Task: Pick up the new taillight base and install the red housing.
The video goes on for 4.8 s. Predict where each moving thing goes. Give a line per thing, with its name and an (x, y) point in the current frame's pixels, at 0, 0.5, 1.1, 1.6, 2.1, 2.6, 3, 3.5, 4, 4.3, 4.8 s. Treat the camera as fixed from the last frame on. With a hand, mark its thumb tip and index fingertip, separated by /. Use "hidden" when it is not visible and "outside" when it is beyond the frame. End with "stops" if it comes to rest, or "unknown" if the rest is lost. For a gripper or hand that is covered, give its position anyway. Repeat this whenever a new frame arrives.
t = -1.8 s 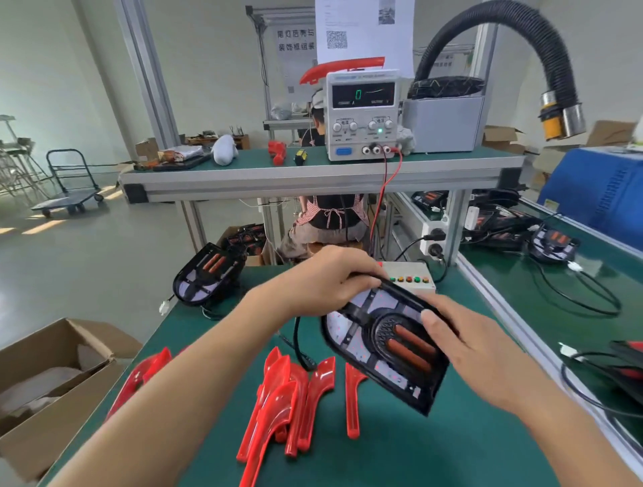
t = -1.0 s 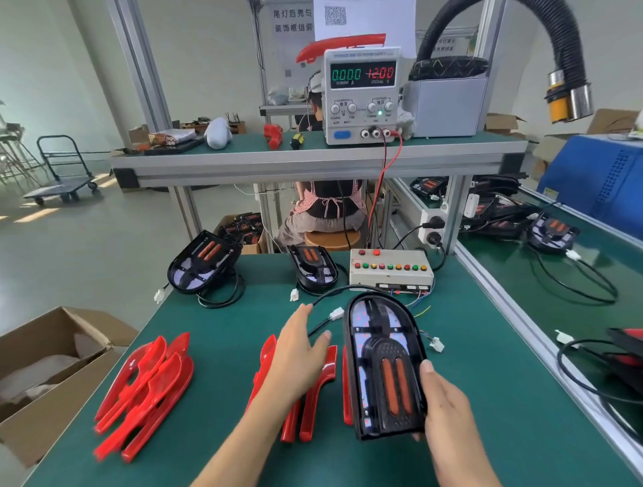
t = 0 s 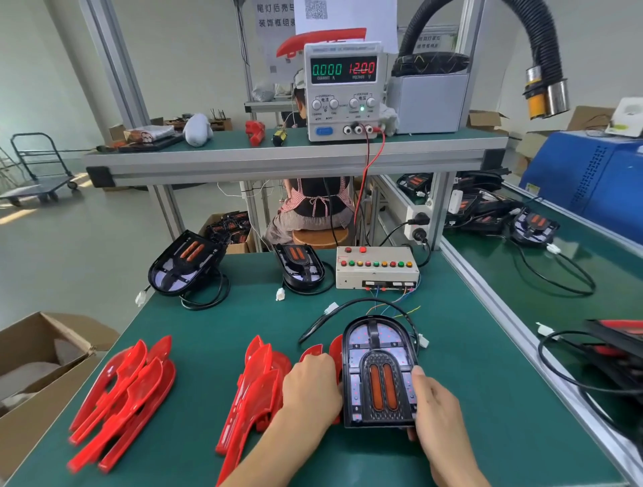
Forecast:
black taillight base with cable: (379, 374) (373, 385) (379, 383) (369, 384) (370, 389) (375, 393) stops
curved red housing piece: (337, 353) (347, 372) (372, 352) (396, 351) (388, 360) (394, 363) (400, 370) (402, 375) stops
left hand: (336, 376)/(323, 374) (349, 379)/(346, 406) (376, 356)/(384, 378) (340, 352)/(342, 360) (365, 321)/(357, 342) (373, 322)/(369, 333) (373, 329)/(376, 321) (371, 324)/(379, 323) (382, 336)/(381, 331) stops
right hand: (415, 367)/(400, 401) (408, 371)/(404, 409) (382, 374)/(390, 372) (395, 370)/(416, 389) (398, 425)/(416, 421) (406, 415)/(410, 392) (406, 427)/(408, 391) (403, 428)/(408, 388) (402, 430)/(408, 390) (404, 430)/(406, 388) (409, 411)/(404, 385)

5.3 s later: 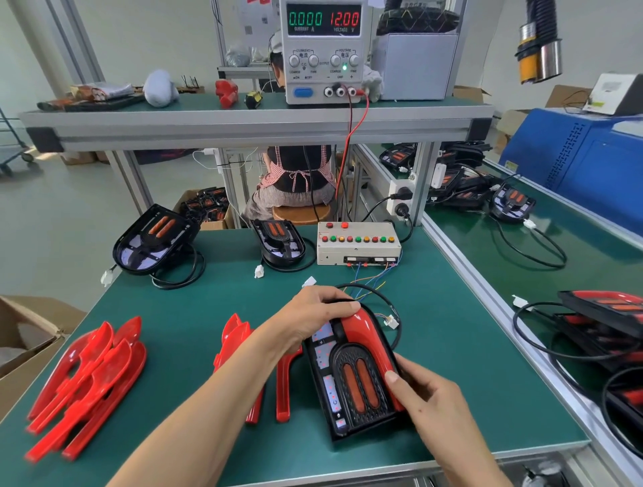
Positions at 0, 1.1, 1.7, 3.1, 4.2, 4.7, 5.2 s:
curved red housing piece: (86, 396) (86, 396) (86, 396) (86, 396) (95, 375) (257, 343) (324, 343)
left hand: (359, 306)/(359, 311) (359, 313)/(364, 305) (365, 315)/(369, 303) (314, 322)/(318, 307) (100, 403)/(82, 400) (248, 347)/(249, 339) (320, 348)/(317, 365)
right hand: (382, 372)/(378, 356) (390, 392)/(378, 373) (393, 404)/(385, 382) (396, 406)/(397, 367) (385, 410)/(383, 374) (393, 404)/(393, 369) (393, 400)/(396, 368)

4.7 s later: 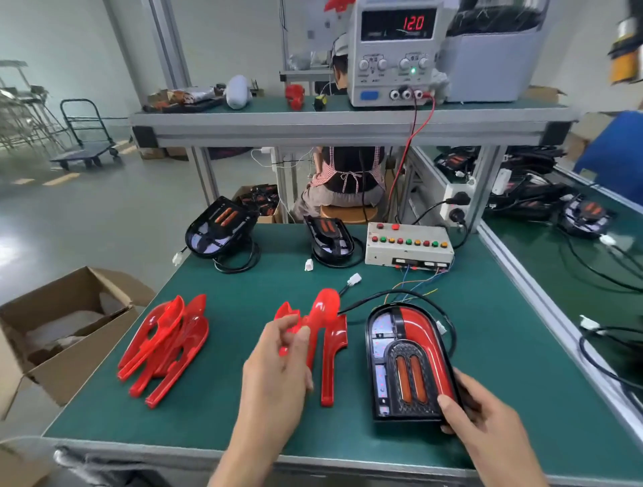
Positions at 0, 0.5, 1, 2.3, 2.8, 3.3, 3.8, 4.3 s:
black taillight base with cable: (410, 363) (409, 366) (413, 365) (426, 344) (437, 333) (433, 336) (431, 338) (428, 339)
curved red housing piece: (434, 348) (434, 352) (435, 349) (450, 327) (459, 314) (455, 316) (453, 319) (451, 321)
curved red housing piece: (312, 326) (374, 336) (383, 336) (396, 337) (404, 327) (401, 333) (395, 332) (392, 335)
left hand: (304, 329)/(304, 323) (368, 341)/(365, 356) (385, 343)/(368, 365) (418, 347)/(404, 341) (436, 352)/(420, 340) (398, 311)/(411, 310) (375, 293)/(401, 302) (375, 295)/(399, 304)
right hand: (437, 407)/(439, 373) (437, 404)/(443, 372) (436, 403)/(442, 372) (465, 394)/(457, 364) (422, 379)/(416, 377) (421, 386)/(419, 382) (417, 389)/(415, 384) (415, 394)/(414, 386)

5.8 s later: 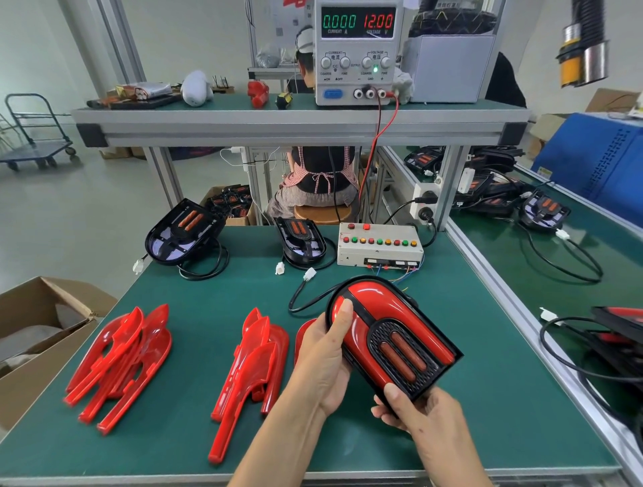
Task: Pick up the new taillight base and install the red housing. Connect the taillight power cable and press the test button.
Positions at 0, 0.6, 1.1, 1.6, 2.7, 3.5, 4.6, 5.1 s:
black taillight base with cable: (394, 339) (394, 339) (395, 339) (395, 339) (402, 360) (430, 390) stops
curved red housing piece: (415, 319) (414, 317) (415, 318) (415, 318) (426, 342) (457, 376) stops
curved red housing piece: (359, 338) (357, 332) (359, 334) (360, 337) (369, 353) (399, 383) (397, 372) (397, 372)
left hand: (352, 301)/(366, 306) (378, 333)/(366, 313) (380, 347)/(372, 329) (382, 361)/(378, 341) (372, 346)/(384, 339) (300, 285)/(291, 280) (448, 328)/(462, 313) (398, 314)/(407, 306)
right hand: (386, 395)/(386, 388) (390, 389)/(390, 383) (391, 392)/(390, 386) (395, 386)/(389, 381) (493, 384)/(460, 368) (451, 383)/(451, 377) (410, 287)/(409, 281) (430, 296)/(437, 315)

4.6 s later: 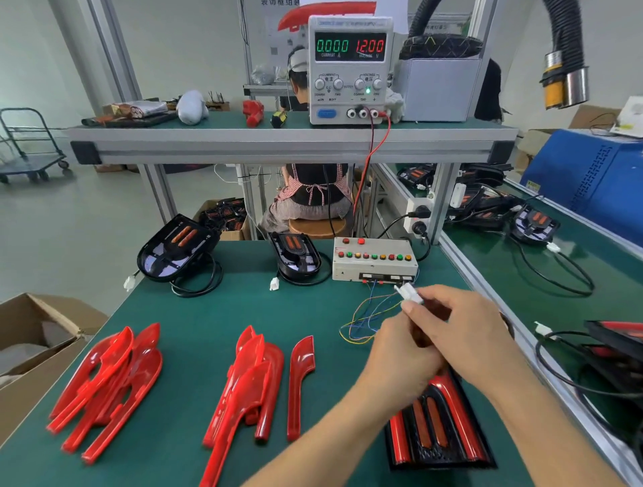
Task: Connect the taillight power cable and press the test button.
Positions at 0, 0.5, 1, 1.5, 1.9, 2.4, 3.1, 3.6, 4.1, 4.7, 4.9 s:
black taillight base with cable: (435, 417) (435, 417) (435, 417) (435, 417) (435, 417) (435, 417) (435, 417) (435, 417) (435, 417) (422, 410) (420, 414)
curved red housing piece: (460, 407) (460, 407) (460, 407) (460, 407) (460, 407) (460, 407) (460, 407) (460, 407) (460, 407) (450, 397) (448, 396)
curved red housing piece: (398, 427) (398, 427) (398, 427) (398, 427) (398, 427) (398, 427) (398, 427) (398, 427) (398, 427) (392, 396) (389, 396)
white test connector with coloured wires: (405, 342) (405, 342) (404, 311) (398, 314) (398, 317) (398, 321) (398, 323) (397, 327) (384, 321) (380, 316) (388, 314)
left hand: (444, 346)/(458, 331) (394, 331)/(403, 322) (397, 311)/(397, 316) (389, 315)/(394, 317) (389, 317)/(392, 314) (396, 323)/(382, 318) (400, 323)/(377, 324) (397, 325)/(377, 326) (381, 322)/(365, 322) (379, 316)/(360, 313) (386, 315)/(377, 301)
right hand: (406, 305)/(405, 299) (426, 313)/(433, 332) (426, 320)/(435, 337) (410, 320)/(415, 334) (407, 319)/(416, 338) (405, 322)/(415, 340) (403, 324)/(409, 342) (400, 328)/(411, 346) (391, 316)/(395, 299) (444, 428)/(452, 449) (446, 448)/(450, 448)

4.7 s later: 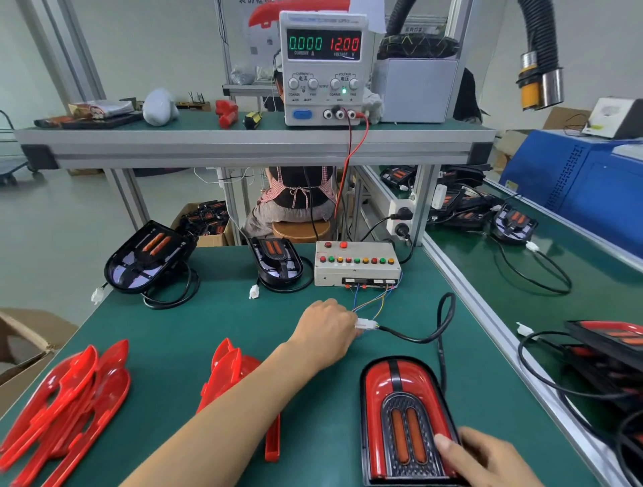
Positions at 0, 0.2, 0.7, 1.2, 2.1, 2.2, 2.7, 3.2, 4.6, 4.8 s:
black taillight base with cable: (407, 422) (404, 425) (422, 357) (404, 370) (409, 362) (408, 361) (413, 361) stops
curved red housing piece: (434, 407) (433, 405) (453, 345) (430, 357) (436, 349) (434, 349) (439, 350) stops
curved red housing piece: (375, 411) (371, 410) (393, 339) (378, 356) (381, 345) (381, 344) (384, 344) stops
white test connector with coloured wires: (363, 323) (371, 322) (363, 355) (345, 336) stops
left hand: (362, 323)/(342, 320) (368, 322)/(359, 308) (353, 347)/(360, 343) (347, 303)/(352, 296) (323, 279)/(322, 259) (322, 278)/(321, 258) (319, 278)/(321, 257) (318, 280)/(323, 258) (325, 285)/(337, 254) (342, 282)/(358, 254)
right hand: (428, 441)/(437, 464) (432, 463)/(435, 463) (445, 386)/(437, 387) (423, 392)/(424, 393) (446, 384)/(424, 378) (447, 384)/(424, 379) (454, 383)/(423, 382) stops

